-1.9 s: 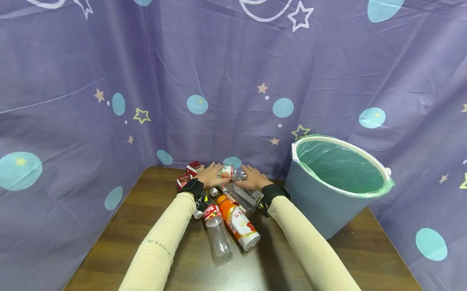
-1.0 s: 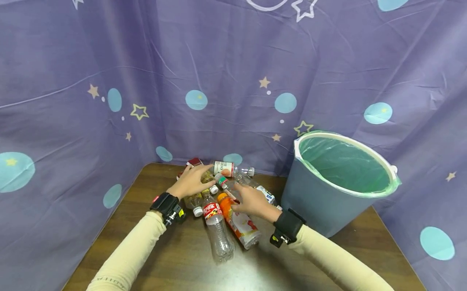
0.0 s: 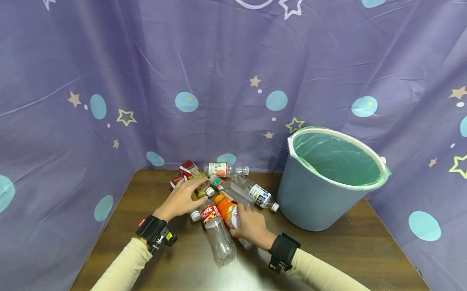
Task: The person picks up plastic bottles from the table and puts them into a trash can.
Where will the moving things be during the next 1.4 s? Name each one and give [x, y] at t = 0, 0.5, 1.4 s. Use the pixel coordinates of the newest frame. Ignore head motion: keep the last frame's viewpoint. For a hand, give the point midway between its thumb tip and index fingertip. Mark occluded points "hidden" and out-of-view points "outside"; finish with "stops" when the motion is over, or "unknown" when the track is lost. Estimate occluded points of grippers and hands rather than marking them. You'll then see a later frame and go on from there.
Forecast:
orange juice bottle with orange cap: [233, 217] [232, 216] [269, 159]
right hand: [239, 222] [240, 226] [281, 168]

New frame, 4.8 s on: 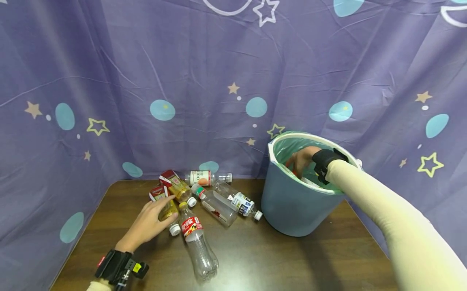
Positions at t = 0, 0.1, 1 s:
right hand: [297, 175] [296, 173] [290, 129]

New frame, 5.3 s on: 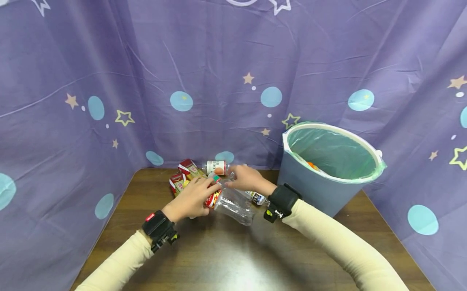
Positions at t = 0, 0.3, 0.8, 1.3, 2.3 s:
clear Coca-Cola bottle with yellow cap: [228, 204] [228, 188] [236, 178] [249, 164] [340, 129]
left hand: [219, 199] [220, 187] [230, 178] [221, 169] [205, 181]
right hand: [230, 183] [227, 187] [239, 181] [258, 166] [354, 131]

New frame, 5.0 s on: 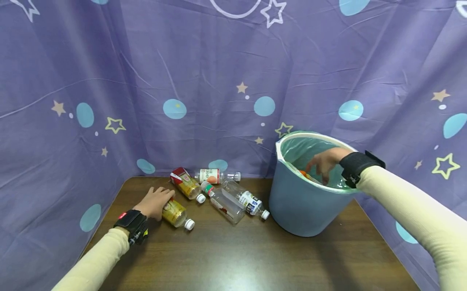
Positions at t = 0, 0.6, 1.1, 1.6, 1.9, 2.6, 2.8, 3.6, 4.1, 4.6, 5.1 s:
yellow tea bottle with red label: [172, 212] [179, 214] [193, 200] [221, 181] [232, 174] [236, 176] [243, 173] [293, 127] [314, 138] [314, 147] [311, 153]
left hand: [169, 209] [173, 217] [187, 203] [215, 186] [229, 178] [240, 178] [236, 177] [217, 179] [214, 186] [222, 197] [220, 197]
right hand: [321, 179] [321, 169] [312, 143] [269, 140] [248, 171] [246, 177] [251, 173] [300, 134] [320, 143] [320, 152] [316, 159]

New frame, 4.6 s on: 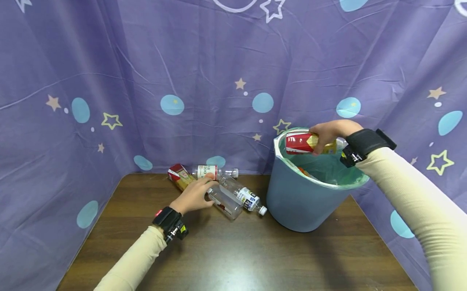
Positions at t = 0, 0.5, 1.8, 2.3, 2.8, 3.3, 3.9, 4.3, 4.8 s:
yellow tea bottle with red label: [312, 144] [309, 150] [306, 163] [310, 165] [312, 173] stops
clear water bottle with red and green label: [223, 201] [223, 200] [224, 204] [225, 208] [226, 210] [230, 212] [228, 193] [232, 179] [242, 175]
left hand: [220, 194] [219, 194] [215, 202] [216, 207] [215, 209] [214, 213] [213, 194] [213, 183] [225, 174]
right hand: [318, 149] [314, 156] [310, 169] [311, 165] [319, 165] [320, 161] [311, 146] [289, 136] [249, 156]

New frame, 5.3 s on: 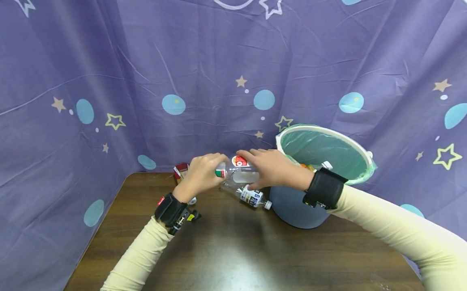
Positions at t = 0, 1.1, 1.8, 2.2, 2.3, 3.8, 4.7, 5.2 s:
clear water bottle with red and green label: [244, 171] [261, 159] [286, 132] [306, 120] [310, 118] [317, 142] [311, 147] [309, 151]
left hand: [230, 169] [221, 176] [207, 177] [196, 178] [194, 178] [189, 175] [186, 179] [185, 185]
right hand: [247, 173] [266, 160] [295, 135] [320, 122] [323, 121] [330, 143] [322, 148] [317, 150]

